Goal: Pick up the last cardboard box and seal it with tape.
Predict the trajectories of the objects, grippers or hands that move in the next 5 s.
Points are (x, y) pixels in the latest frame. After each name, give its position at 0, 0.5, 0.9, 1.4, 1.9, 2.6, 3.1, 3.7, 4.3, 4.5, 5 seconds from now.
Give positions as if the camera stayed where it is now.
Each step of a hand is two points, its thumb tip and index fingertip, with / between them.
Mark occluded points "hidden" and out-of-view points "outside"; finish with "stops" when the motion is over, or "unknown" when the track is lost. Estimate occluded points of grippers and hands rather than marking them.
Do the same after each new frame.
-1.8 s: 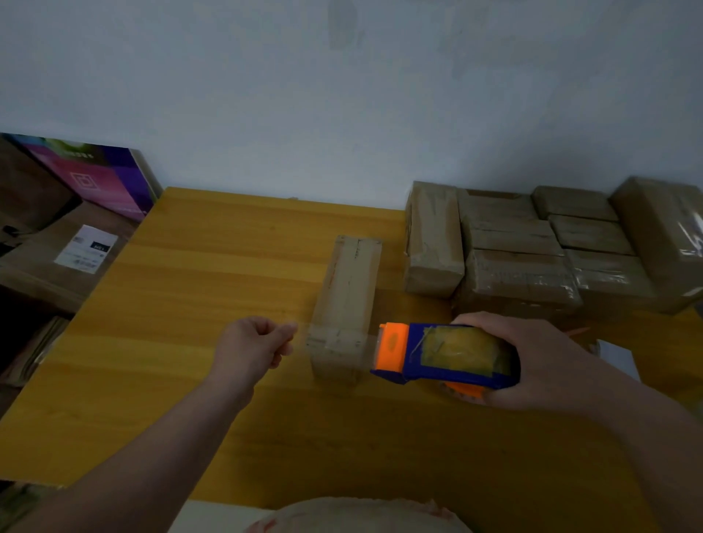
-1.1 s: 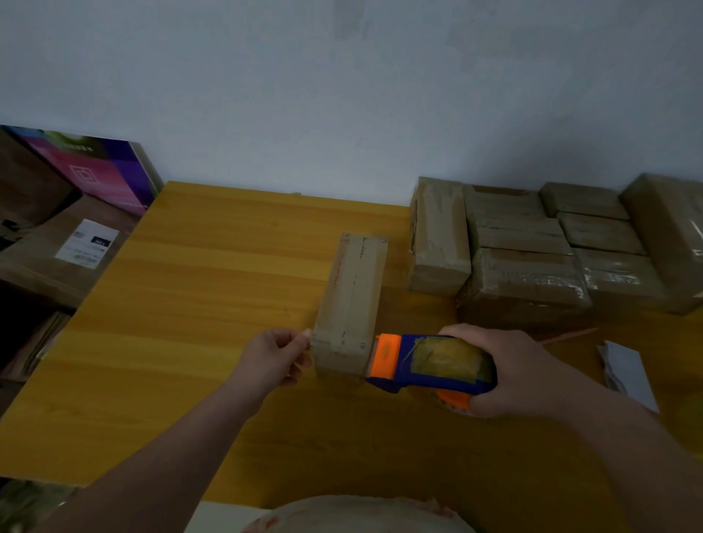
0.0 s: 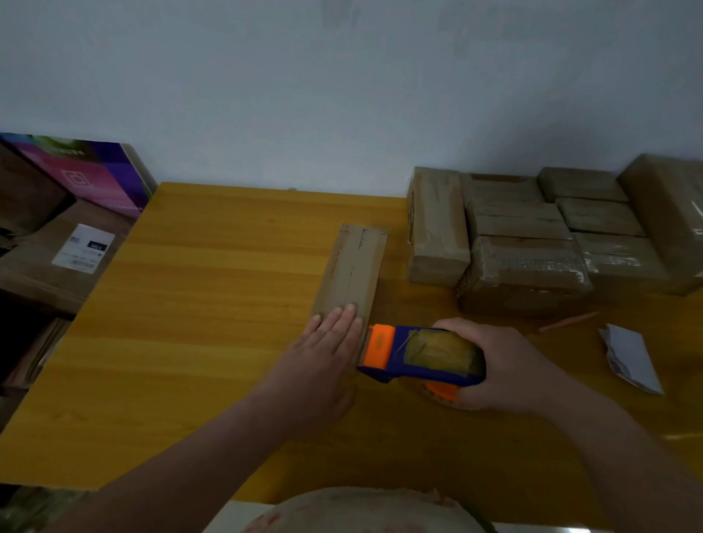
narrow cardboard box with red print: (348, 295) (348, 292) (352, 292) (351, 292) (354, 295) (330, 306) (331, 366) (334, 357) (338, 356) stops
orange and blue tape dispenser: (425, 357) (447, 355) (466, 361) (429, 358) (439, 395) (447, 352) (444, 359) stops
left hand: (358, 377)/(360, 311) (357, 378)/(361, 311) (352, 375)/(361, 310) (340, 363)/(361, 310) (333, 345)/(365, 303) (325, 258)/(347, 246) (363, 281)/(373, 253) (340, 347)/(350, 320) (353, 335)/(366, 301) (355, 340)/(370, 304) (359, 342)/(369, 312)
right hand: (439, 397)/(422, 329) (457, 398)/(440, 325) (475, 407)/(455, 334) (435, 374)/(412, 330) (431, 385)/(422, 350) (443, 373)/(442, 329) (380, 310)/(366, 288) (366, 313)/(366, 286) (386, 294)/(382, 275) (366, 301)/(361, 288) (364, 286)/(372, 304)

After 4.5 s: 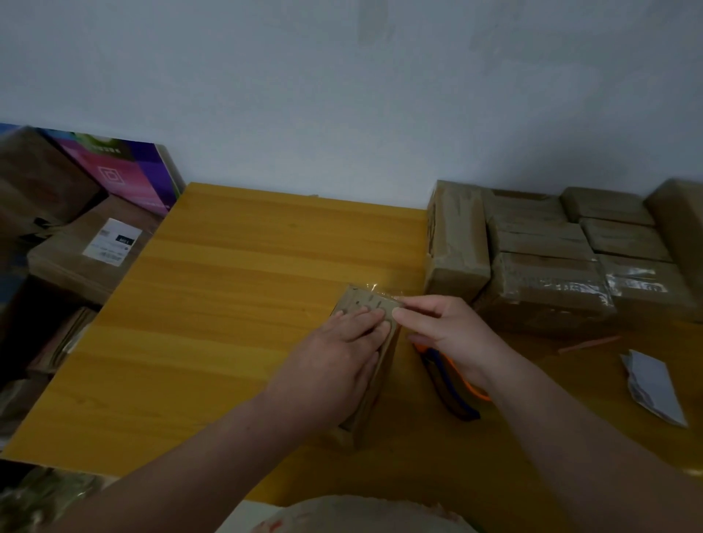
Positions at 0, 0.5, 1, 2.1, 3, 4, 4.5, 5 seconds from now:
narrow cardboard box with red print: (358, 360) (361, 362) (359, 360) (361, 358) (372, 365) (370, 369) (348, 332) (354, 324)
left hand: (377, 348)/(392, 313) (381, 349)/(391, 321) (365, 334)/(362, 321) (377, 337)/(387, 289) (386, 388)/(388, 328) (376, 367)/(383, 317) (334, 322)/(332, 247) (316, 297)/(291, 250)
right hand: (389, 310)/(384, 296) (386, 295)/(394, 313) (387, 282)/(389, 295) (398, 285)/(400, 299) (391, 391)/(392, 282) (405, 373)/(385, 298) (424, 329)/(425, 285) (395, 347)/(404, 301)

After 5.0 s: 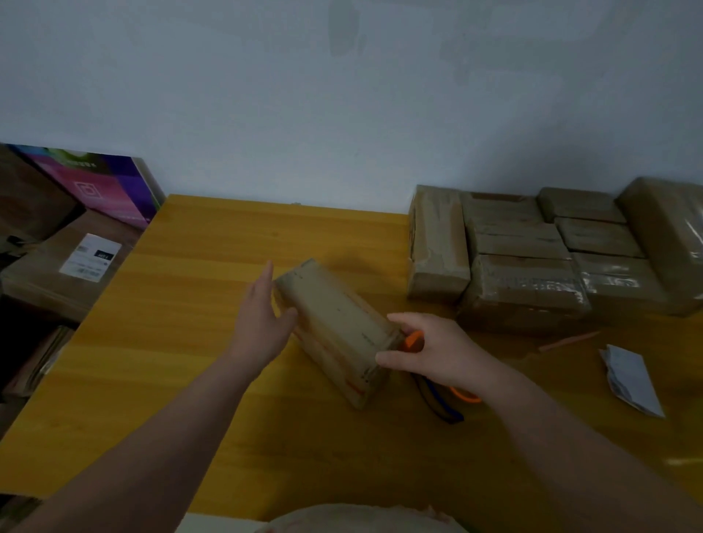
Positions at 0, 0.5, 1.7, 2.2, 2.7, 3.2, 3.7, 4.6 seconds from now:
narrow cardboard box with red print: (336, 332) (341, 320) (352, 310) stops
orange and blue tape dispenser: (445, 376) (443, 374) (446, 309) (435, 328) (471, 367) (437, 368) (425, 364) (432, 379)
left hand: (297, 307)/(270, 260) (382, 373)/(368, 304) (361, 254)/(377, 291) (340, 295)/(338, 300) (290, 310)/(276, 331) (302, 332)/(296, 351) (295, 326)/(303, 325) (340, 367)/(368, 317)
right hand: (375, 354)/(384, 308) (400, 352)/(421, 354) (459, 353)/(468, 278) (448, 368)/(439, 289) (489, 411)/(465, 330) (455, 406)/(427, 339) (442, 395)/(414, 334) (425, 389)/(417, 345)

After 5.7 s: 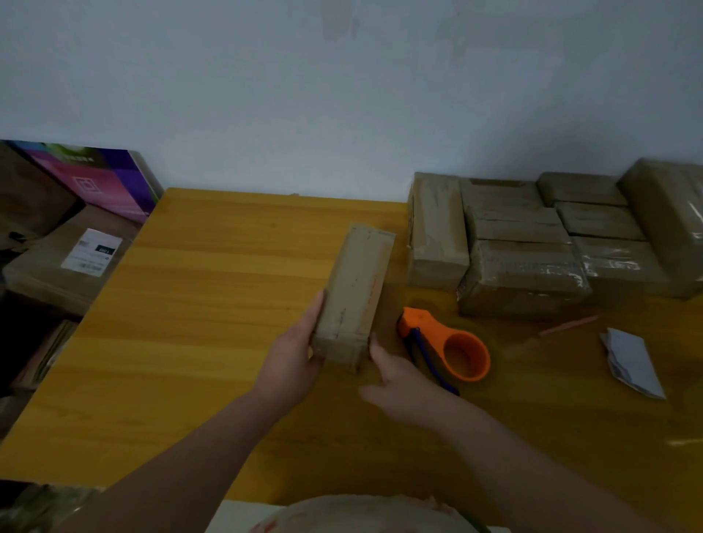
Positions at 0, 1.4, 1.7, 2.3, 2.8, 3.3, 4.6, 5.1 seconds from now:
narrow cardboard box with red print: (354, 297) (351, 350) (352, 347) (353, 345) (353, 344) (355, 347) (362, 351) (365, 351)
left hand: (324, 347)/(318, 282) (364, 345)/(381, 329) (366, 344)/(380, 328) (364, 327)/(342, 269) (371, 319)/(376, 266) (374, 323)/(385, 279) (373, 388)/(368, 335) (370, 375)/(371, 327)
right hand: (353, 383)/(363, 320) (384, 307)/(392, 308) (388, 293)/(406, 316) (388, 271)/(388, 284) (391, 270)/(391, 282) (397, 272)/(396, 284) (380, 370)/(369, 269) (399, 366)/(385, 295)

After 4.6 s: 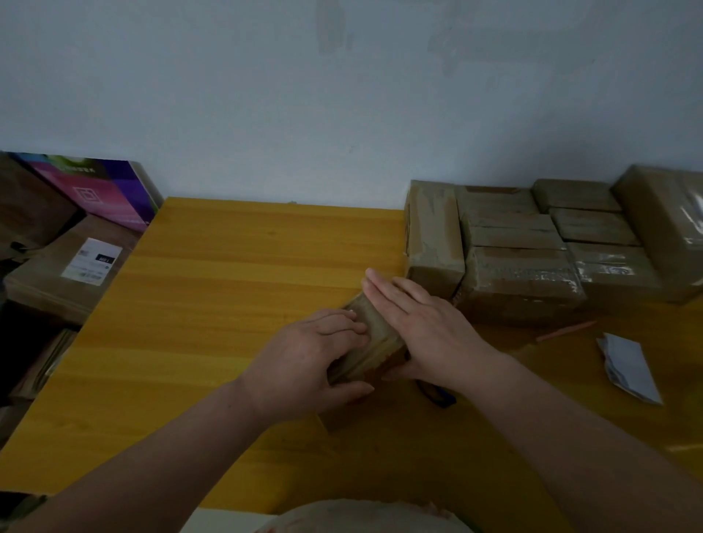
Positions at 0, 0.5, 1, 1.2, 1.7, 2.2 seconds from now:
narrow cardboard box with red print: (358, 358) (361, 359) (338, 332) (336, 253) (388, 224) (394, 209)
left hand: (368, 395)/(363, 342) (365, 382)/(366, 335) (347, 334)/(320, 245) (339, 273)/(291, 185) (377, 257)/(362, 216) (371, 236)/(371, 208)
right hand: (375, 378)/(364, 277) (395, 374)/(380, 302) (421, 322)/(424, 317) (425, 285)/(425, 269) (442, 264)/(434, 254) (443, 254)/(433, 245)

